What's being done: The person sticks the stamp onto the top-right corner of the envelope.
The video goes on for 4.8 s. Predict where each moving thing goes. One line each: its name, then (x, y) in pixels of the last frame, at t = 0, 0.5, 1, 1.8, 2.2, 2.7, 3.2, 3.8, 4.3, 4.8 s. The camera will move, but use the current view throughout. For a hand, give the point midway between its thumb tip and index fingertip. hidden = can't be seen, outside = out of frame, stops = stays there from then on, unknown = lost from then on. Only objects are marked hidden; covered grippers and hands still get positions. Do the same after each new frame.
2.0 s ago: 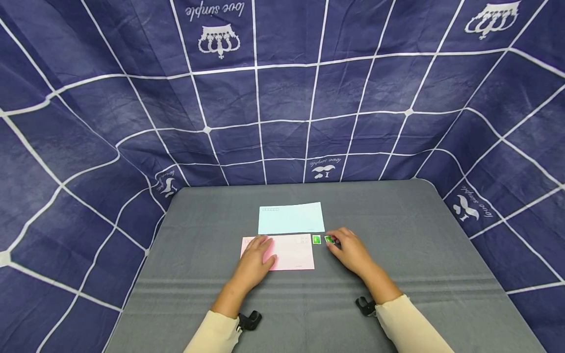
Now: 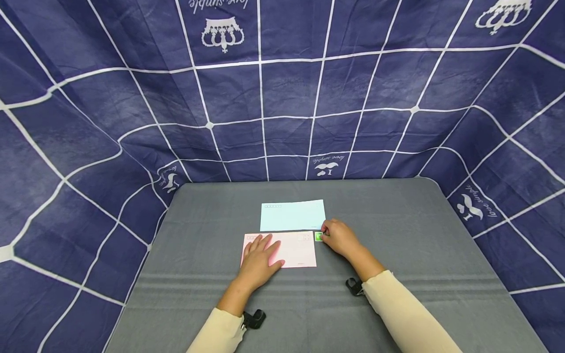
green postage stamp: (319, 236) (319, 235) (317, 235) (310, 236) (306, 237) (303, 236) stops
right hand: (320, 238) (323, 236) (322, 235) (312, 236) (307, 236) (304, 235) stops

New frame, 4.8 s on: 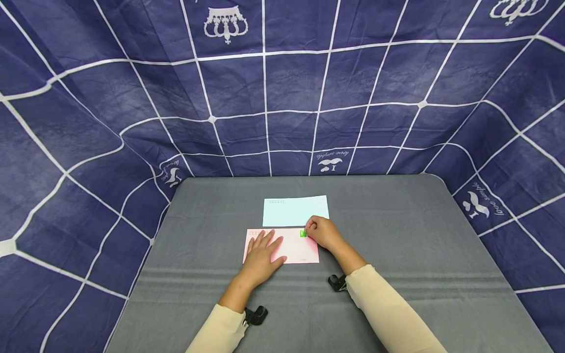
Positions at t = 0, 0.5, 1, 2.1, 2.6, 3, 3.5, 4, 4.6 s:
left hand: (281, 251) (281, 251) (281, 251) (277, 245) (275, 237) (275, 232) (277, 223) (281, 218) (281, 216)
right hand: (305, 233) (304, 233) (304, 232) (310, 228) (317, 225) (326, 225) (334, 228) (338, 233) (337, 233)

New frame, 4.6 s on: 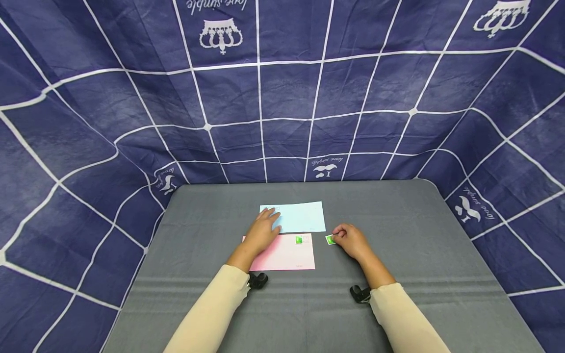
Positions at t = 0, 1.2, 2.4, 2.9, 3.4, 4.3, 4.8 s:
green postage stamp: (330, 239) (331, 241) (323, 225) (319, 218) (315, 214) (313, 207) (311, 207)
right hand: (333, 239) (334, 240) (325, 225) (321, 217) (318, 213) (315, 207) (313, 206)

